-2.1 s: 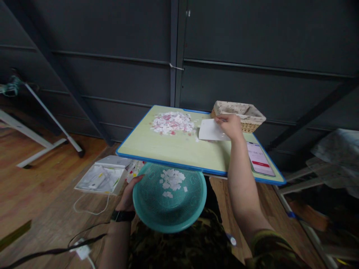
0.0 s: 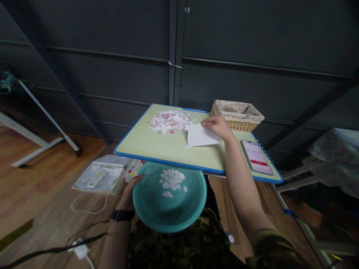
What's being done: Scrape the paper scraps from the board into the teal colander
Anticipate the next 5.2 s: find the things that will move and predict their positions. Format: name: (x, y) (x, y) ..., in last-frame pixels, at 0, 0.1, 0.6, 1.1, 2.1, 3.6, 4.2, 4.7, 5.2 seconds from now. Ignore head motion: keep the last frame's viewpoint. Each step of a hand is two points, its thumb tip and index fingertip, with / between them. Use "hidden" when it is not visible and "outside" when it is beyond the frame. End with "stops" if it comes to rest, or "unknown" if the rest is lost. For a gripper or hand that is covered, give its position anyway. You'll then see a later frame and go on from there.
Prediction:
white scraper card: (201, 135) (202, 135) (200, 133) (197, 133) (202, 133) (196, 141) (188, 154) (198, 119) (204, 130)
right hand: (204, 124)/(201, 126) (204, 124)/(201, 126) (203, 123)/(199, 124) (201, 123)/(198, 124) (205, 123)/(202, 124) (197, 136)/(200, 133) (191, 150)/(195, 143) (206, 115)/(204, 114) (208, 123)/(207, 122)

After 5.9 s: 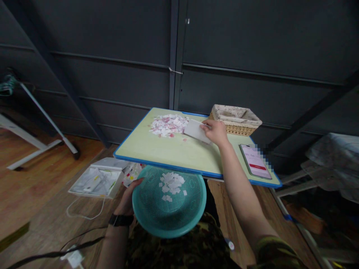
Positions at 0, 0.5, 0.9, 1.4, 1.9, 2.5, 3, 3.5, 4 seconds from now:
white scraper card: (196, 132) (190, 133) (189, 132) (193, 141) (205, 128) (199, 131) (197, 132) (192, 132) (193, 134)
right hand: (202, 126)/(200, 125) (195, 130)/(193, 129) (196, 128)/(194, 127) (198, 134)/(197, 135) (212, 120)/(210, 121) (205, 123)/(202, 124) (203, 124)/(201, 124) (198, 124)/(196, 123) (198, 125)/(195, 125)

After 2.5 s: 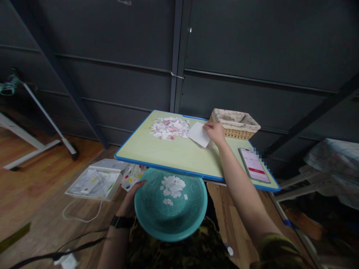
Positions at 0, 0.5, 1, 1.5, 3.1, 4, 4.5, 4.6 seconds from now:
white scraper card: (199, 134) (197, 135) (192, 135) (193, 137) (191, 140) (195, 138) (193, 141) (193, 141)
right hand: (205, 126)/(202, 127) (203, 128)/(201, 128) (198, 127)/(196, 126) (198, 128)/(195, 128) (194, 132)/(192, 133) (198, 130)/(196, 130) (195, 133)/(193, 134) (195, 132)/(194, 133)

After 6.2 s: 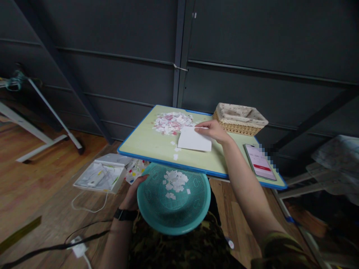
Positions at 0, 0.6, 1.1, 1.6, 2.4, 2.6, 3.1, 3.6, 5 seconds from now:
white scraper card: (195, 139) (191, 139) (197, 140) (193, 135) (184, 149) (184, 152) (202, 137) (202, 139) (199, 130)
right hand: (196, 130)/(194, 130) (193, 130)/(191, 130) (197, 131)/(194, 131) (196, 127)/(194, 126) (185, 143)/(187, 140) (185, 146)/(184, 143) (205, 130)/(206, 129) (204, 132)/(203, 131) (203, 124)/(203, 122)

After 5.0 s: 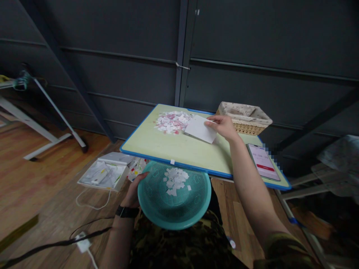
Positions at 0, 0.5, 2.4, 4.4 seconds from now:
white scraper card: (201, 129) (187, 151) (219, 127) (202, 131)
right hand: (205, 123)/(205, 121) (189, 144)/(188, 143) (226, 127)/(224, 124) (202, 125)/(206, 125)

